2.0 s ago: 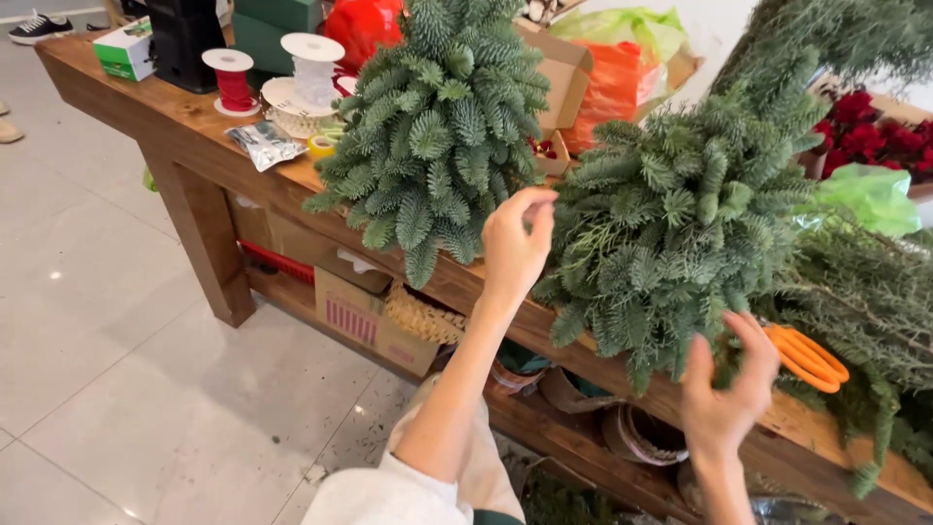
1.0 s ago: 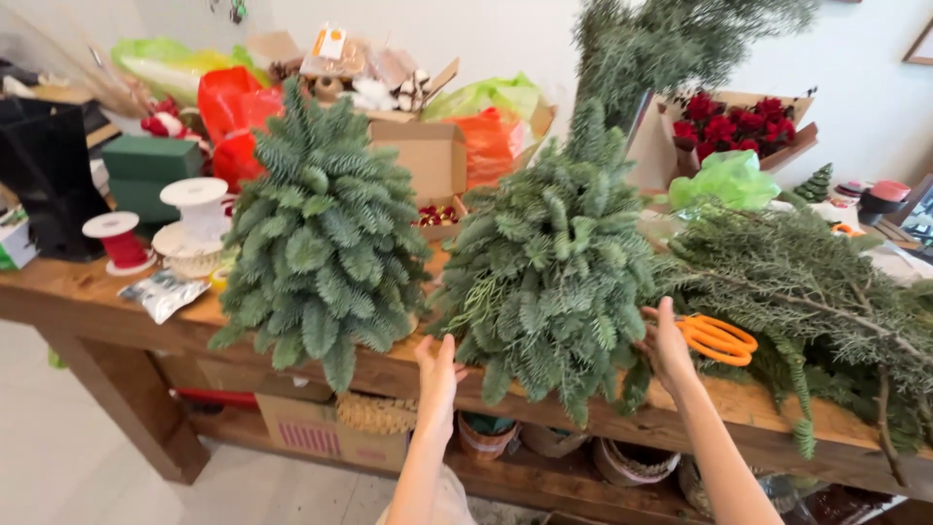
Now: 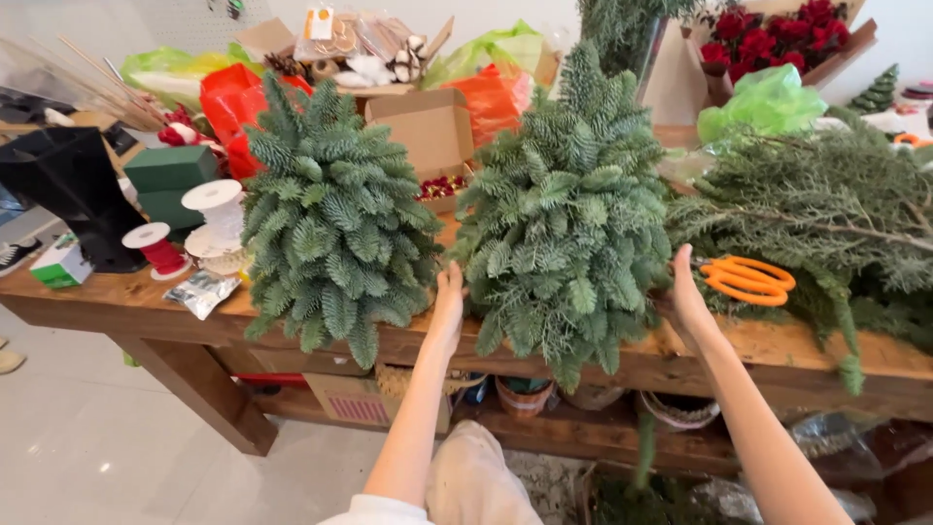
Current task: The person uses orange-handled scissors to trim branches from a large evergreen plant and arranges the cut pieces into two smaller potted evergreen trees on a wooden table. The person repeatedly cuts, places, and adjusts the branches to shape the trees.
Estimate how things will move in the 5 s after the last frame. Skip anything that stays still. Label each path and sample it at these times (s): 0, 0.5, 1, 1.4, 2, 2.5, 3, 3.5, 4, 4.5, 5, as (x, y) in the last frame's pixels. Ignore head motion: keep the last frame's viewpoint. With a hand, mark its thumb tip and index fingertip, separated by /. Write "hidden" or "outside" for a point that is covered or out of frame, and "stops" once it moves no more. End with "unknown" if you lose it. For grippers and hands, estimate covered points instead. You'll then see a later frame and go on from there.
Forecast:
left hand: (456, 261)/(450, 269) (464, 264)/(455, 271) (450, 268)/(454, 250) (511, 271)/(494, 241) (474, 253)/(488, 238) (458, 256)/(468, 233) (496, 238)/(502, 235) (520, 235)/(518, 247) (518, 238)/(517, 250) (499, 240)/(504, 244) (507, 237)/(504, 252)
right hand: (687, 238)/(666, 263) (694, 253)/(678, 273) (685, 287)/(681, 272) (661, 303)/(662, 288) (650, 298)/(654, 285) (521, 274)/(494, 245) (522, 228)/(528, 203) (522, 257)/(508, 227) (546, 274)/(529, 233) stops

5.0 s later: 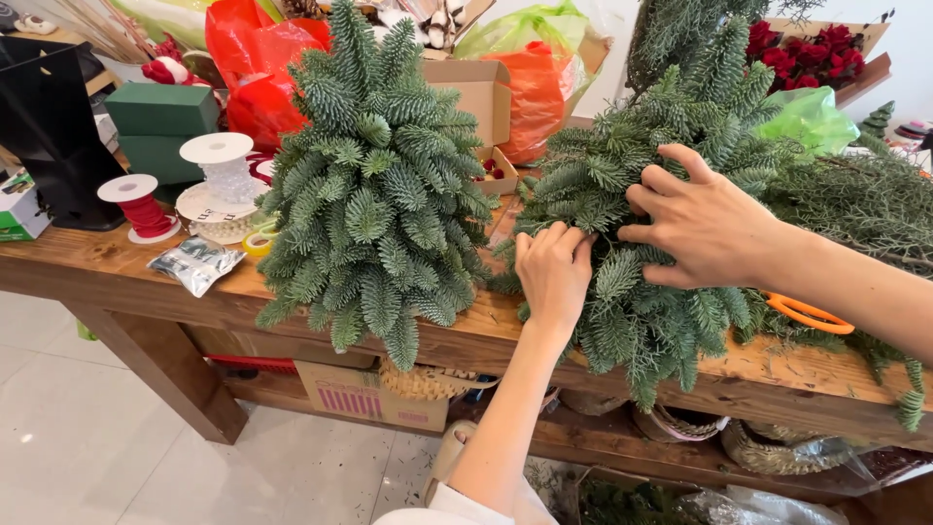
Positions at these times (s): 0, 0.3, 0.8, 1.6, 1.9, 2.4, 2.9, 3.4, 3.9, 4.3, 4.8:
left hand: (591, 230)/(584, 247) (595, 243)/(599, 256) (599, 244)/(597, 255) (585, 251)/(581, 252) (586, 244)/(583, 244) (530, 230)/(538, 223) (588, 249)/(575, 212) (650, 278)/(623, 221) (695, 317)/(722, 292) (563, 365)/(565, 350) (609, 358)/(592, 360)
right hand: (642, 281)/(621, 230) (644, 281)/(622, 230) (638, 283)/(620, 232) (806, 41)/(777, 86) (785, 51)/(769, 76) outside/(828, 107) (865, 290)/(805, 274) (758, 354)/(739, 334) (724, 370)/(727, 352) (721, 378)/(717, 367) (723, 384)/(714, 372)

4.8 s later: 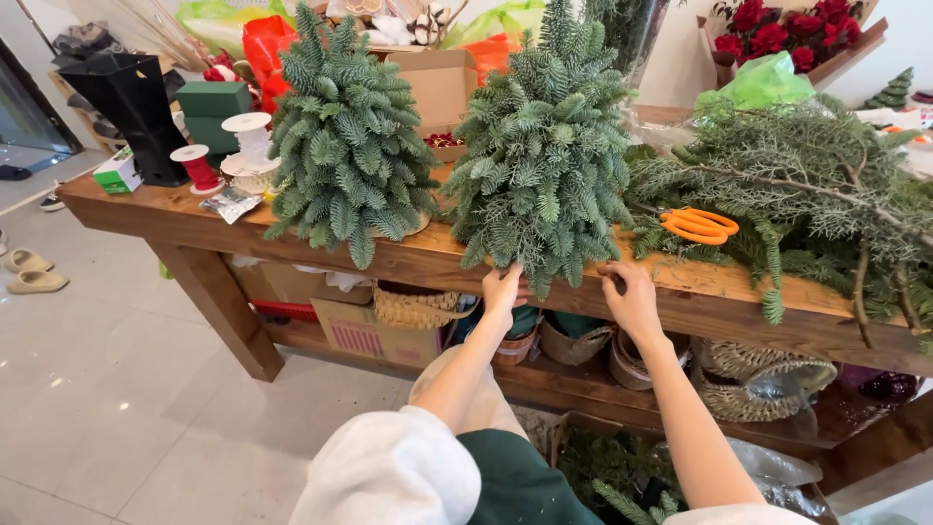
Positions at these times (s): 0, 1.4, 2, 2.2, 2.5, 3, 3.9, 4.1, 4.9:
small fir tree with cypress sprigs: (542, 157) (534, 157) (541, 149) (539, 146) (539, 145) (554, 144) (542, 118) (546, 115) (551, 107)
left hand: (519, 261)/(515, 270) (492, 265)/(472, 268) (476, 243)/(460, 237) (475, 240)/(457, 230) (471, 241)/(455, 211) (498, 244)/(480, 209) (492, 204)/(484, 183) (496, 210)/(486, 171) (384, 218)/(384, 217)
right hand: (605, 278)/(600, 270) (628, 268)/(635, 247) (629, 241)/(626, 231) (636, 233)/(641, 237) (637, 217)/(637, 232) (653, 188)/(653, 202) (641, 160)/(642, 167) (631, 156)/(651, 172) (522, 175)/(537, 174)

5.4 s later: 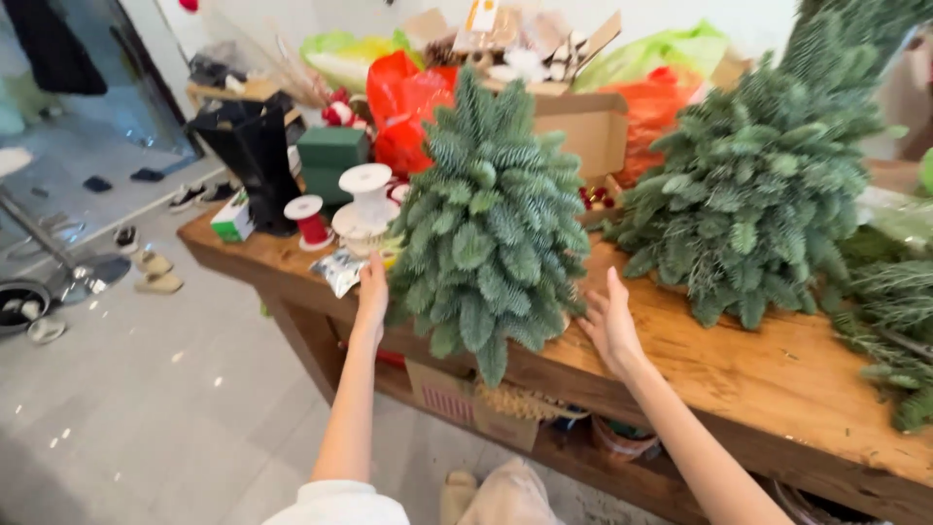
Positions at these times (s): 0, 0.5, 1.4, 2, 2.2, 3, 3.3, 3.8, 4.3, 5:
small blue-green fir tree: (488, 230) (483, 229) (517, 231) (494, 257) (496, 258) (563, 257) stops
left hand: (376, 251)/(377, 266) (374, 248)/(360, 272) (408, 290)/(407, 300) (408, 323)/(391, 302) (394, 321)/(393, 300) (438, 335)/(437, 329) (570, 462)/(579, 450) outside outside outside
right hand: (618, 264)/(614, 279) (615, 263)/(605, 277) (642, 255)/(645, 266) (613, 283)/(634, 265) (625, 262)/(643, 250) (699, 334)/(709, 310) outside/(870, 517) outside outside outside

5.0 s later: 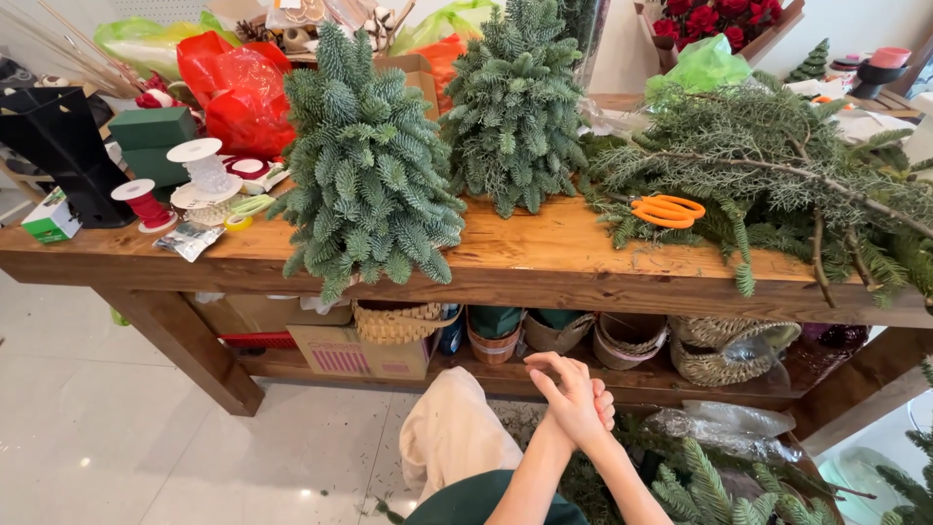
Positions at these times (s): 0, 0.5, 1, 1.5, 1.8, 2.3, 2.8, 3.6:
orange-handled scissors: (662, 210) (662, 210) (662, 210) (662, 210) (662, 210) (662, 210) (657, 206) (710, 205)
left hand: (536, 374)/(524, 371) (551, 380)/(535, 375) (552, 381)/(538, 377) (556, 384)/(541, 380) (560, 385)/(543, 377) (562, 371)/(569, 366) (580, 367)/(609, 377) (591, 196)/(603, 202)
right hand: (569, 347)/(561, 335) (568, 357)/(562, 343) (559, 361)/(554, 345) (553, 365)/(547, 347) (552, 368)/(545, 349) (549, 364)/(542, 343) (676, 203)/(667, 186) (696, 199)/(692, 190)

